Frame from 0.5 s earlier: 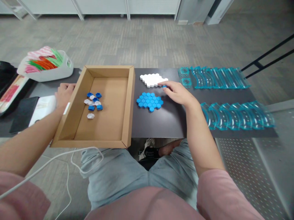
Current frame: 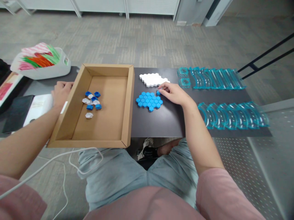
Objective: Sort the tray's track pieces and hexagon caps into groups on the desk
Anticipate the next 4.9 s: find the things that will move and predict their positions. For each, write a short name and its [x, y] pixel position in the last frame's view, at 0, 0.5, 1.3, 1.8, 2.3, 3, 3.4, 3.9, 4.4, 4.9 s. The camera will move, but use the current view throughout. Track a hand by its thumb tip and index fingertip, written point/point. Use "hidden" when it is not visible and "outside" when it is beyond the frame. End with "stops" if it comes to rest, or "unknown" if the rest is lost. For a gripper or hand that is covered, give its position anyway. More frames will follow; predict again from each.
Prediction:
white hexagon cap: [89, 116] [89, 116] [89, 116] [89, 116] [89, 116] [89, 116] [89, 116] [89, 116] [116, 91] [150, 61]
right hand: [159, 91]/[158, 91] [157, 93]/[158, 94] [155, 94]/[156, 94] [155, 94]/[156, 93] [155, 94]/[156, 93] [159, 102]/[157, 93] [158, 99]/[157, 92] [119, 104]/[122, 102] [87, 115]/[90, 116] [148, 59]/[144, 58]

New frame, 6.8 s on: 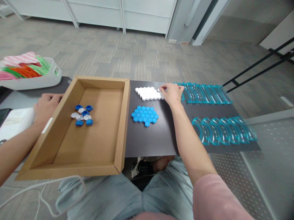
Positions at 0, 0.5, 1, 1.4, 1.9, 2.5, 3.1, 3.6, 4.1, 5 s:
blue hexagon cap: [89, 122] [89, 122] [89, 122] [89, 122] [89, 122] [89, 122] [90, 120] [115, 115] [159, 130] [153, 127]
right hand: [161, 88]/[159, 90] [161, 88]/[159, 90] [160, 89]/[158, 91] [162, 89]/[161, 91] [161, 91]/[160, 92] [164, 85]/[163, 87] [88, 123]/[88, 120] [105, 124]/[122, 109] [154, 133]/[154, 127] [153, 129]/[152, 127]

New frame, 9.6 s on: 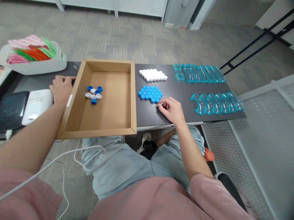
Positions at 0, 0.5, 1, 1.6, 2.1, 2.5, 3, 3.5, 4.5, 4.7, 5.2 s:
blue hexagon cap: [94, 101] [94, 101] [94, 101] [94, 101] [88, 91] [156, 72] [166, 97] [165, 97] stops
right hand: [159, 105]/[158, 105] [159, 105]/[160, 107] [117, 101]/[116, 99] [92, 99]/[92, 100] [84, 93]/[89, 91] [155, 66]/[157, 72] [164, 99]/[163, 96] [165, 101]/[165, 96] [163, 101]/[164, 96] stops

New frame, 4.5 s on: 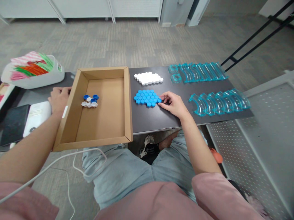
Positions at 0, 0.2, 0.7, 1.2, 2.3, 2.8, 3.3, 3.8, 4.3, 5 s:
white hexagon cap: [94, 105] [94, 105] [94, 105] [94, 105] hidden [157, 67] [154, 72] stops
right hand: [159, 104]/[160, 99] [159, 104]/[159, 99] [157, 104]/[160, 98] [120, 103]/[123, 104] [139, 66]/[136, 67] [157, 70]/[158, 68] [154, 70]/[152, 71] [153, 72]/[152, 74] stops

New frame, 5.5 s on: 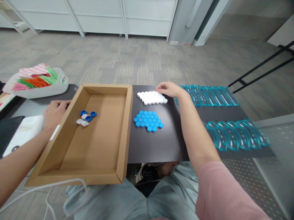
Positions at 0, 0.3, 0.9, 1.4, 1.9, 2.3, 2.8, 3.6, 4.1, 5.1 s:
white hexagon cap: [85, 123] [85, 123] [85, 123] [85, 123] [85, 123] [85, 123] [87, 123] [149, 88] [167, 89] [164, 94]
right hand: [157, 92]/[156, 92] [157, 92]/[156, 92] [144, 90]/[138, 90] [145, 91]/[138, 93] [155, 87]/[149, 89] [137, 88]/[133, 89] [86, 124]/[87, 122] [144, 91]/[151, 88] [167, 92]/[165, 89] [166, 93]/[163, 93]

